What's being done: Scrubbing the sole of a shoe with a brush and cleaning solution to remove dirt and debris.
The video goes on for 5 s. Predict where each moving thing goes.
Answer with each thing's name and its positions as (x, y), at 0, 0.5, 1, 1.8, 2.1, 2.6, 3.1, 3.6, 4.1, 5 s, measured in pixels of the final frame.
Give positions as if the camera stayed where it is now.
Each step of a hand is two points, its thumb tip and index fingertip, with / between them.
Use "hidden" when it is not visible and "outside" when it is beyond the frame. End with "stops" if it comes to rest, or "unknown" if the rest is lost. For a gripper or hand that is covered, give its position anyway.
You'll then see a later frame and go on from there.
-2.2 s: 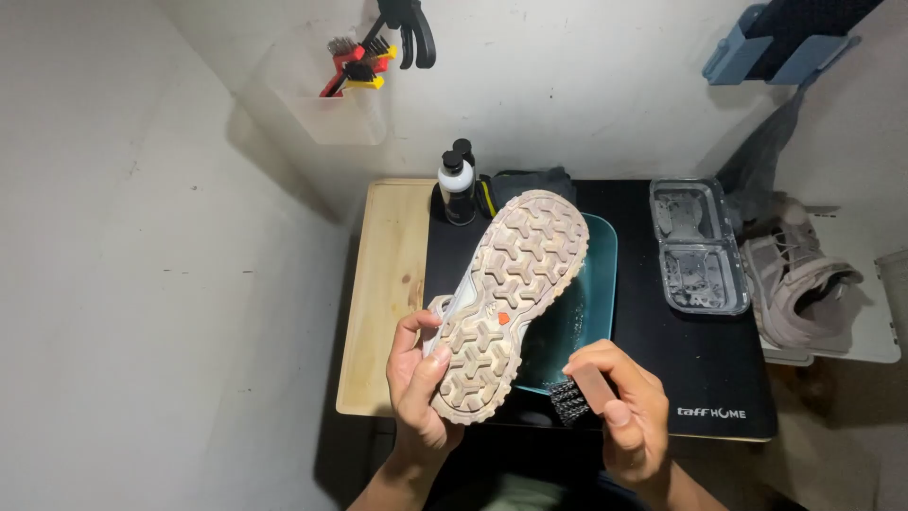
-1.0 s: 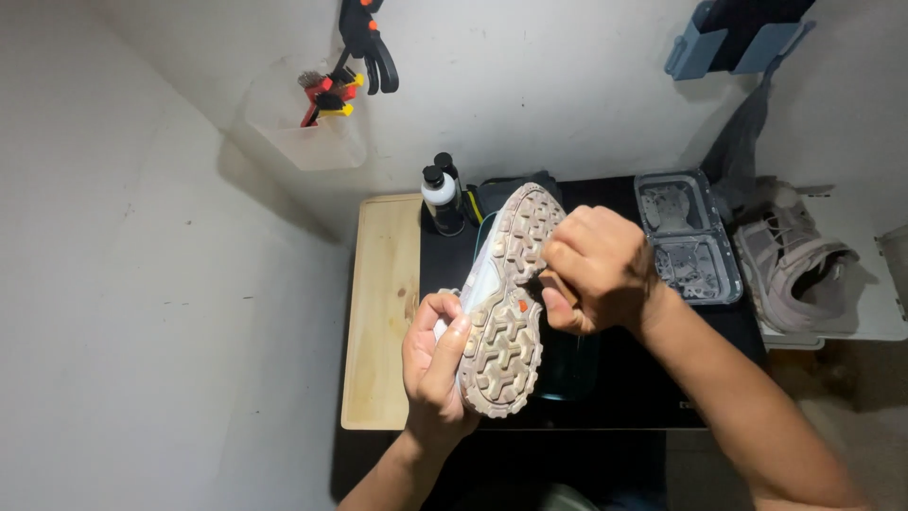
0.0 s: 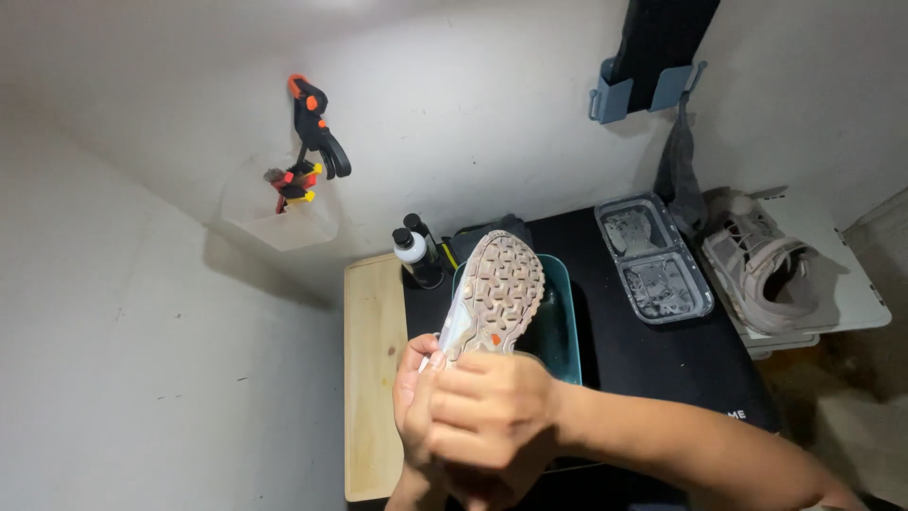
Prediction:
pale pink sneaker: (490, 319) (477, 327) (471, 362) (492, 345) (470, 403) (449, 386) (450, 373) (466, 365) (467, 376) (477, 337)
wooden brush with black bristles: hidden hidden hidden hidden (513, 299) hidden hidden hidden hidden (474, 380)
left hand: (428, 346)/(431, 379) (433, 363)/(432, 364) (425, 396)/(427, 391) (435, 429)/(431, 420) (416, 445)/(407, 443) (403, 447)/(395, 437) (404, 450)/(394, 445) (424, 447)/(414, 439) (424, 439)/(415, 438) (446, 393)/(433, 383)
right hand: (451, 487)/(454, 437) (473, 487)/(476, 430) (501, 377)/(495, 356) (465, 432)/(489, 437) (514, 310)/(517, 300) (496, 414)/(505, 395) (498, 507)/(484, 442) (491, 497)/(488, 448) (490, 463)/(508, 461) (498, 392)/(474, 363)

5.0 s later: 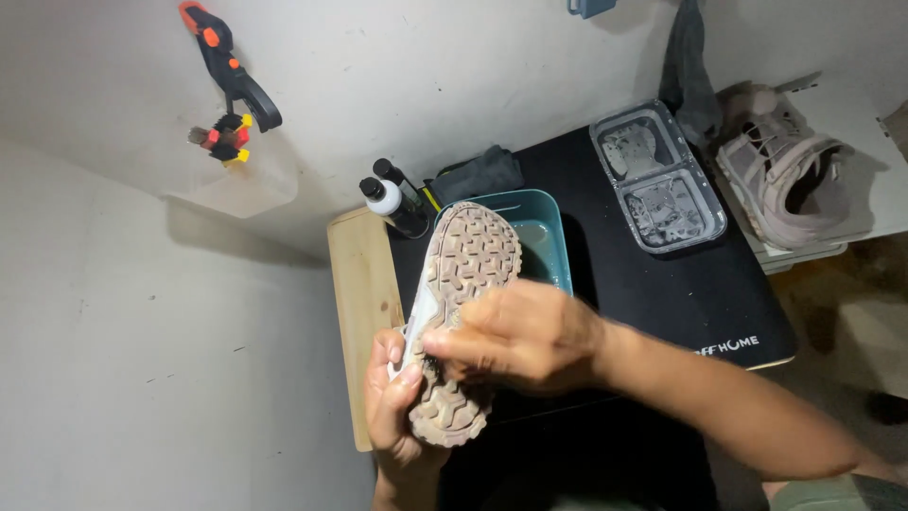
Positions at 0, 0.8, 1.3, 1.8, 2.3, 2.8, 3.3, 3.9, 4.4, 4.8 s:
pale pink sneaker: (447, 305) (454, 296) (448, 296) (436, 288) (427, 285) (419, 275) (415, 275) (439, 295) stops
wooden brush with black bristles: (434, 363) (460, 402) (536, 297) (509, 349) (504, 355) (504, 313) (545, 260) (434, 352) (430, 409) (509, 254)
left hand: (415, 371)/(403, 360) (401, 332)/(406, 349) (403, 349)/(401, 356) (420, 341)/(404, 362) (419, 332)/(405, 359) (415, 321)/(402, 352) (390, 338)/(378, 350) (389, 338)/(393, 353) (386, 344)/(390, 356) (390, 362)/(386, 367)
right hand: (464, 372)/(432, 345) (471, 389)/(432, 413) (511, 338)/(531, 253) (501, 389)/(483, 298) (488, 379)/(472, 313) (502, 343)/(476, 281) (536, 264)/(520, 229) (471, 369)/(442, 329) (438, 404)/(429, 384) (513, 273)/(511, 225)

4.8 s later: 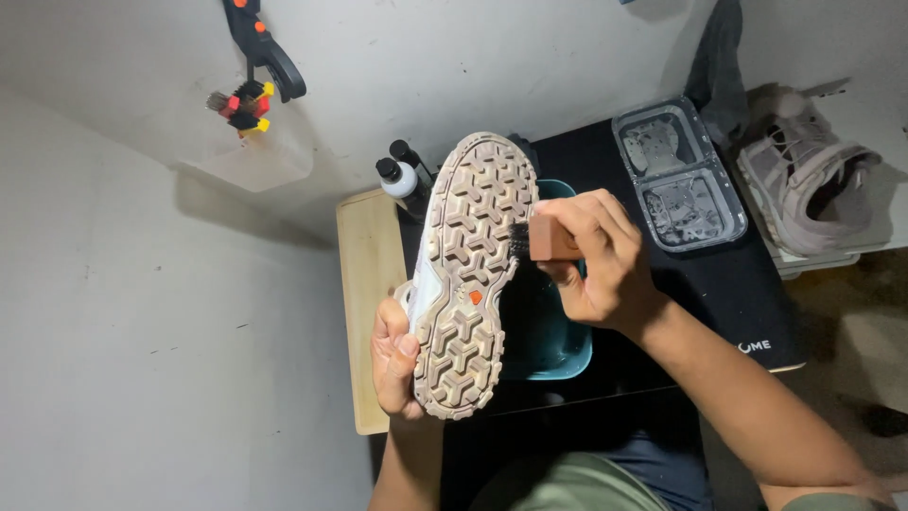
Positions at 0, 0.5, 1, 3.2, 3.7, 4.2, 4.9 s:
pale pink sneaker: (465, 278) (474, 267) (474, 276) (475, 349) (473, 349) (467, 338) (468, 330)
wooden brush with black bristles: (542, 238) (473, 363) (479, 347) (596, 168) (581, 204) (558, 261) hidden
left hand: (413, 341)/(406, 347) (422, 322)/(415, 336) (425, 319)/(419, 337) (396, 414)/(405, 383) (394, 397)/(384, 425) (413, 411)/(405, 371) (420, 412)/(408, 393)
right hand: (545, 258)/(545, 209) (479, 370)/(481, 354) (487, 352)/(486, 332) (611, 165)/(596, 183) (594, 215)/(584, 208) (554, 284)/(555, 260) (508, 392)/(507, 355)

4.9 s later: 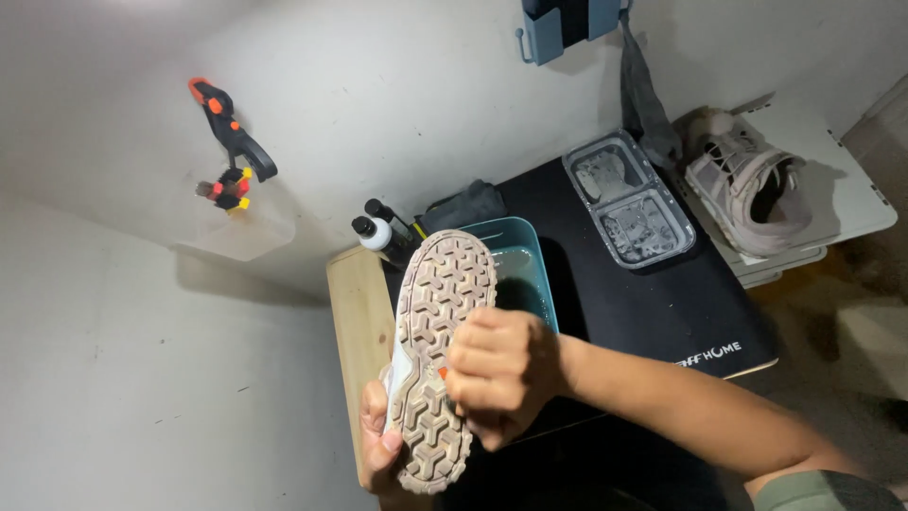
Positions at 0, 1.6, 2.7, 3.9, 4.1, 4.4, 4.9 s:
pale pink sneaker: (433, 358) (434, 386) (448, 391) (437, 365) (441, 347) (444, 370) (440, 364)
wooden brush with black bristles: hidden hidden (482, 265) (450, 330) (466, 316) (493, 290) (462, 315)
left hand: (393, 438)/(384, 423) (422, 473)/(396, 453) (412, 478)/(386, 454) (395, 412)/(391, 425) (384, 381)/(394, 412) (397, 421)/(384, 435) (399, 412)/(387, 432)
right hand: (460, 405)/(464, 375) (463, 401)/(472, 360) (477, 276)/(492, 273) (457, 349)/(471, 334) (447, 508)/(456, 464) (488, 296)/(504, 282) (465, 325)/(479, 311)

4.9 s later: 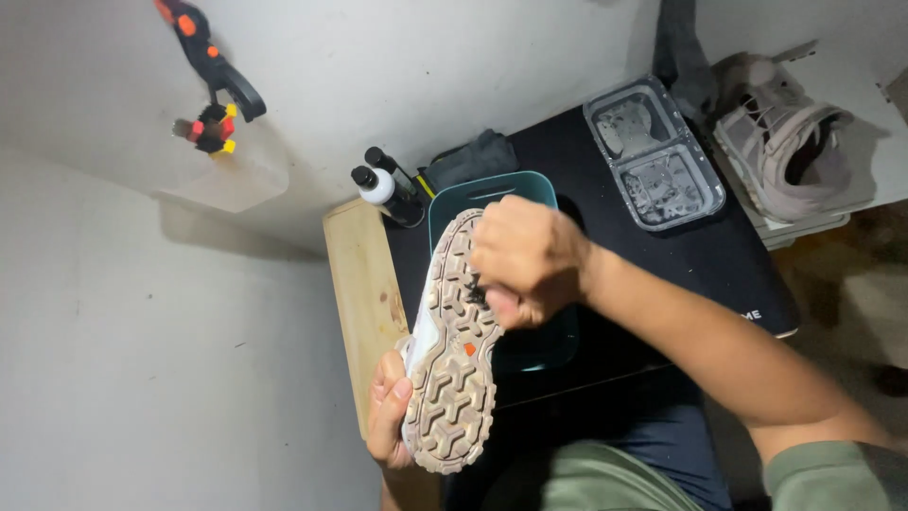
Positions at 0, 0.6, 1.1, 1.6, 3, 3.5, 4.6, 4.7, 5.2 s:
pale pink sneaker: (454, 341) (468, 379) (454, 361) (448, 363) (560, 289) (649, 302) (620, 316) (609, 320) (603, 320)
wooden brush with black bristles: (481, 290) (502, 248) (474, 289) hidden (604, 340) hidden hidden hidden hidden
teal plastic basin: (536, 338) (536, 338) (536, 338) (536, 338) (536, 338) (536, 338) (437, 379) (429, 380) (343, 354)
left hand: (411, 392)/(397, 412) (414, 432)/(397, 438) (412, 424)/(391, 430) (417, 413)/(392, 425) (463, 370)/(463, 367) (551, 375)/(525, 321) (387, 412)/(381, 443) (375, 416)/(374, 447) (295, 418)/(311, 438)
right hand: (485, 301)/(498, 285) (496, 251)/(506, 238) (478, 299)/(493, 283) (475, 366)/(477, 328) (623, 296)/(595, 250) (695, 306)/(691, 253) (649, 316)/(629, 272) (639, 317)/(618, 273) (634, 315)/(616, 279)

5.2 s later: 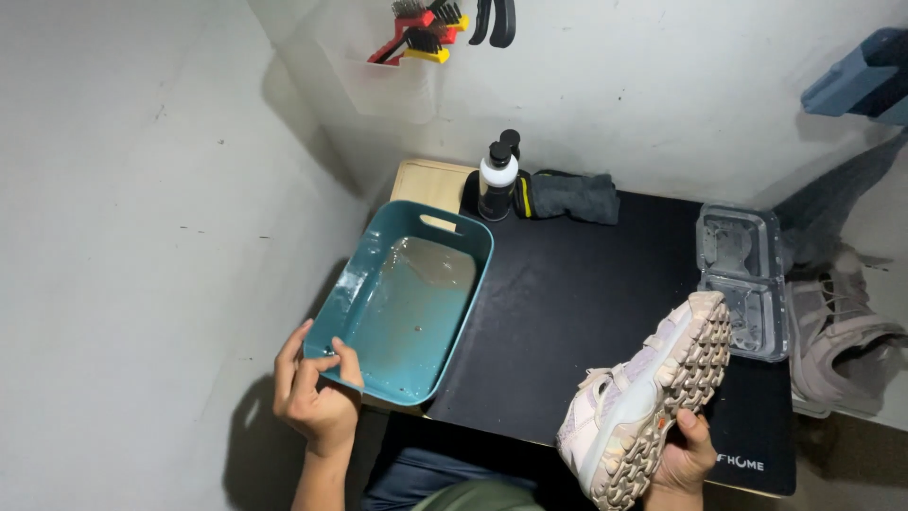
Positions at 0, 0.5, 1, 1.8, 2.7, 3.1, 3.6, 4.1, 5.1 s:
pale pink sneaker: (645, 402) (644, 396) (635, 392) (623, 382) (585, 340) (569, 329) (543, 317) stops
wooden brush with black bristles: hidden hidden hidden (640, 427) (685, 419) (751, 330) (746, 215) (766, 206) (807, 213)
teal plastic basin: (402, 302) (397, 211) (412, 206) stops
left hand: (327, 340)/(336, 368) (338, 256)/(347, 274) (383, 286)/(341, 235) (603, 475)/(572, 385) (538, 408)/(578, 405) (530, 396)/(543, 376) (526, 377)/(511, 345) stops
right hand: (684, 414)/(676, 371) (680, 411)/(682, 371) (668, 404)/(668, 367) (657, 416)/(651, 363) (720, 417)/(673, 375) (765, 320)/(775, 289) (739, 226)/(759, 200) (751, 219)/(774, 186) (786, 224)/(836, 196)

